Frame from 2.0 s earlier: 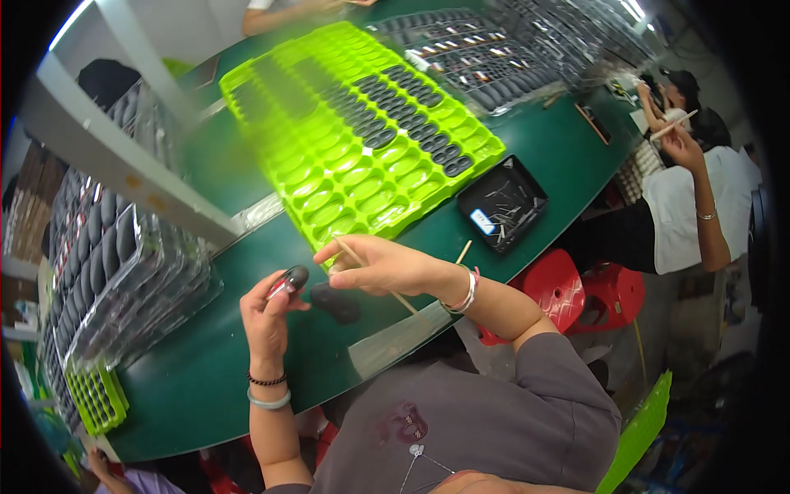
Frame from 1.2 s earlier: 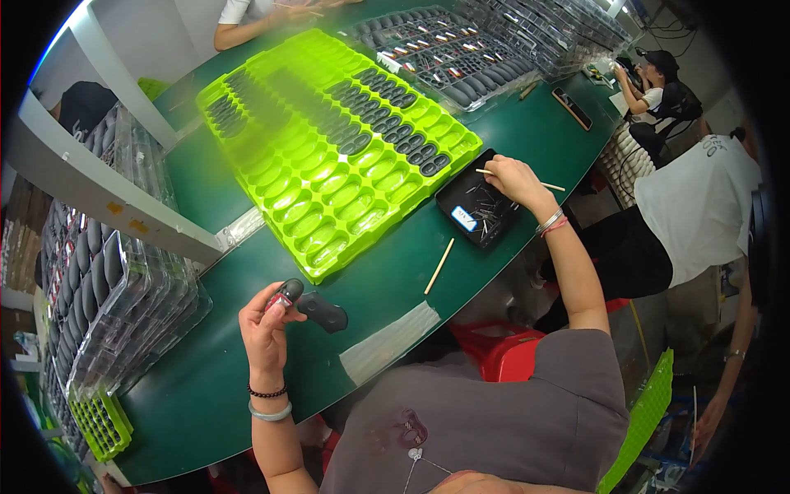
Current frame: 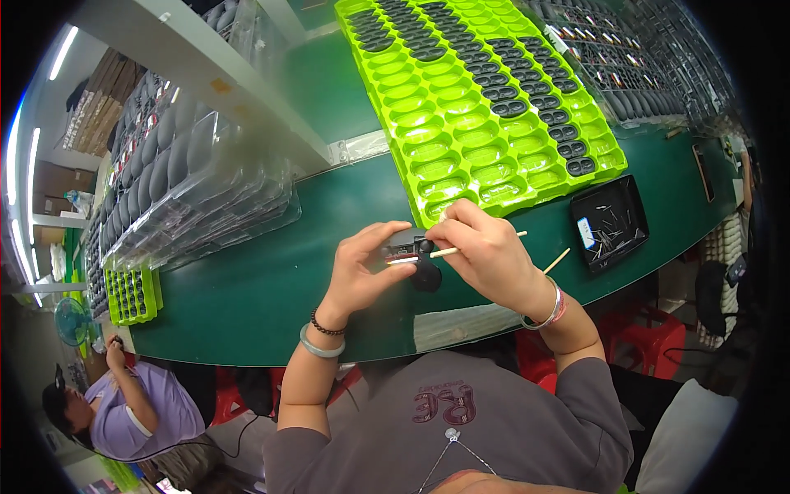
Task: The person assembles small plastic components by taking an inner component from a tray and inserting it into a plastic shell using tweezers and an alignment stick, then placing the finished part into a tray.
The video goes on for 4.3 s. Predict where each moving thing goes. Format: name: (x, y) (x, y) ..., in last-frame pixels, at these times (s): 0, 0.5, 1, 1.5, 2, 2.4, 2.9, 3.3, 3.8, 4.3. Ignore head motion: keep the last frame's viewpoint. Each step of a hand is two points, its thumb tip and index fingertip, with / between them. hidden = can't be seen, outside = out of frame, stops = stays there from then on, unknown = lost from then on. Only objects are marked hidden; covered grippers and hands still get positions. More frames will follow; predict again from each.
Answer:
wooden alignment stick: (457, 248) (457, 252) (471, 232) (484, 239) (489, 238) (487, 243) (485, 234) (479, 235) stops
right hand: (448, 246)/(439, 235) (447, 253)/(438, 242) (451, 229)/(441, 205) (442, 245)/(429, 235) (443, 247)/(431, 237) (436, 248)/(433, 249) (439, 237)/(434, 230) (433, 242)/(428, 235) stops

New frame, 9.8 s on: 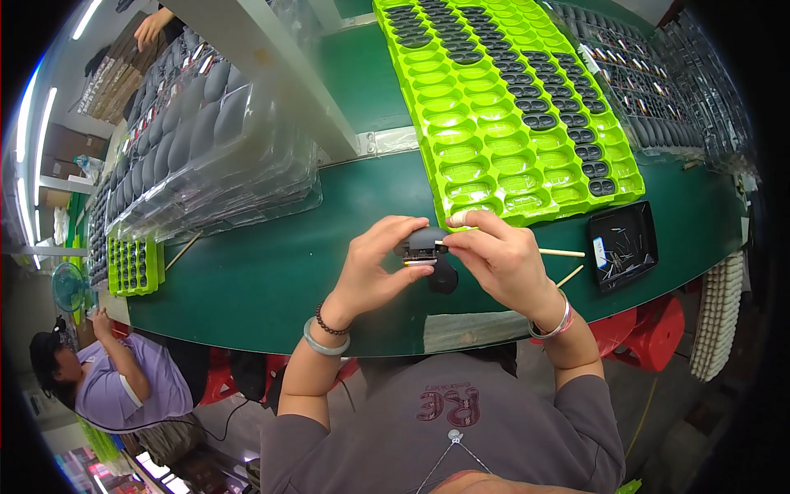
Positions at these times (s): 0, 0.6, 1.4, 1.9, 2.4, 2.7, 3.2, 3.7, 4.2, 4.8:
wooden alignment stick: (510, 249) (507, 249) (494, 245) (492, 255) (538, 236) (528, 237) (529, 232) (533, 225) (521, 270) (527, 244)
dark gray earbud case assembly: (423, 246) (425, 246) (439, 244) (434, 229) (201, 175) (128, 141) hidden hidden hidden hidden
black inner component with battery: hidden hidden hidden hidden hidden hidden hidden (111, 152) (296, 189) (500, 187)
left hand: (428, 270)/(425, 223) (433, 272)/(428, 225) (424, 250)/(430, 226) (432, 242)/(428, 213) (204, 190)/(186, 172) (130, 144)/(121, 141) (141, 139)/(133, 145) (102, 142)/(111, 140) (291, 185)/(284, 168) (475, 146)/(477, 126)
right hand: (459, 250)/(454, 241) (456, 250)/(452, 233) (452, 250)/(442, 213) (462, 263)/(445, 212) (557, 181)/(547, 223) (540, 183)/(534, 221) (541, 179)/(536, 217) (551, 170)/(543, 209) (496, 209)/(474, 224) (525, 176)/(488, 182)

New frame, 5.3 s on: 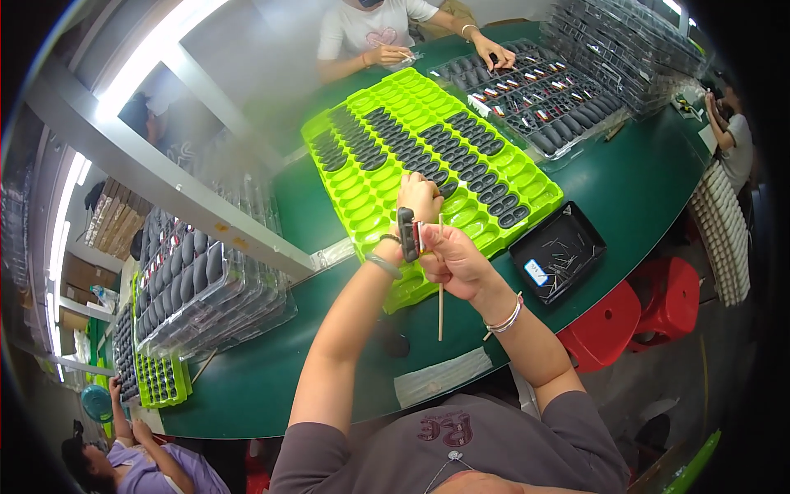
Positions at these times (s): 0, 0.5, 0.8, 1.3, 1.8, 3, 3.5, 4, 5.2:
wooden alignment stick: (441, 278) (427, 292) (412, 308) (418, 305) (414, 319) (415, 323) (418, 325) (416, 324) (458, 292)
black inner component with battery: (410, 233) (394, 256) (375, 289) (386, 280) (377, 304) (377, 311) (377, 315) (374, 317) (343, 315)
dark gray oval lid shell: (402, 241) (367, 285) (356, 305) (359, 311) (355, 315) (362, 319) (363, 318) (362, 319) (341, 305)
left hand: (437, 202)/(434, 196) (368, 295)/(357, 274) (351, 302)/(354, 278) (360, 308)/(363, 287) (352, 312)/(357, 287) (362, 317)/(363, 295) (365, 320)/(364, 294) (365, 325)/(365, 297) (351, 326)/(345, 298)
right hand: (428, 223)/(408, 238) (405, 240)/(384, 260) (380, 274)/(369, 292) (392, 265)/(376, 283) (382, 294)/(385, 312) (383, 303)/(387, 320) (381, 308)/(389, 327) (380, 314)/(389, 334) (415, 294)/(408, 273)

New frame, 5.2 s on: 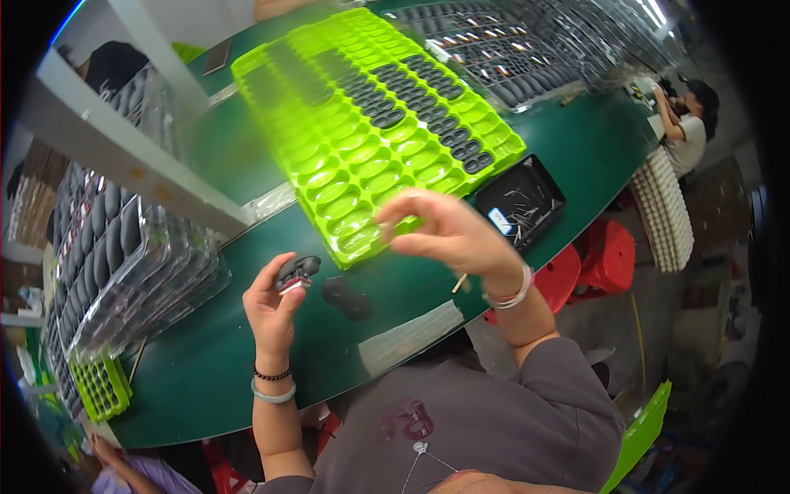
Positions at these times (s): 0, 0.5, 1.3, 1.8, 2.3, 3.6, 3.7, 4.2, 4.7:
wooden alignment stick: (444, 241) (548, 201) (540, 207) (498, 216) (409, 238) (393, 264) (392, 265) (397, 261) (381, 246)
black inner component with battery: (295, 277) (316, 278) (306, 272) (317, 274) (320, 272) (320, 281) stops
dark gray oval lid shell: (296, 264) (316, 268) (302, 264) (313, 266) (319, 261) (318, 269) stops
left hand: (308, 290)/(293, 255) (326, 290)/(313, 254) (307, 279)/(301, 250) (321, 283)/(315, 253) (331, 282)/(318, 247) (335, 298)/(317, 256) (336, 298)/(317, 256) (335, 295)/(313, 256) (328, 293)/(308, 256)
right hand: (393, 245)/(381, 220) (513, 194)/(517, 192) (513, 196)/(505, 191) (453, 187)/(449, 172) (355, 247)/(349, 243) (346, 271)/(341, 267) (344, 271)/(341, 266) (344, 268)/(332, 259) (354, 250)/(344, 230)

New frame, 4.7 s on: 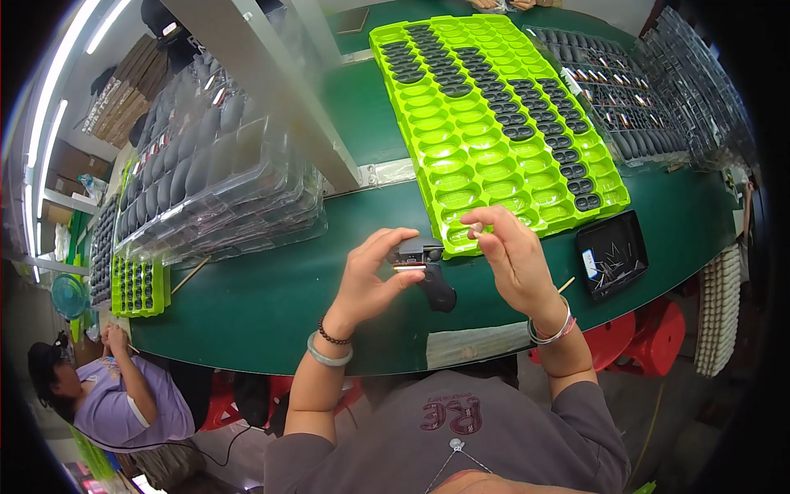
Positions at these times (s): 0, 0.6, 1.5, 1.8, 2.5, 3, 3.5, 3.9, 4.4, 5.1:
wooden alignment stick: (494, 247) (507, 255) (504, 261) (507, 263) (503, 269) (500, 260) (503, 258) (504, 261) (499, 256) (504, 260)
black inner component with battery: (415, 258) (418, 262) (421, 265) stops
dark gray oval lid shell: (417, 246) (421, 251) (424, 254) stops
left hand: (422, 275)/(415, 234) (427, 279)/(419, 237) (428, 283)/(421, 240) (428, 285)/(424, 243) (432, 287)/(429, 249) (427, 283)/(422, 240) stops
right hand: (469, 242)/(464, 221) (466, 258)/(456, 246) (465, 262)/(453, 253) (467, 266)/(450, 255) (453, 267)/(459, 270) (458, 266)/(454, 256) (457, 262)/(454, 257) (455, 265)/(452, 259) (462, 263)/(451, 252) (467, 268)/(452, 257)

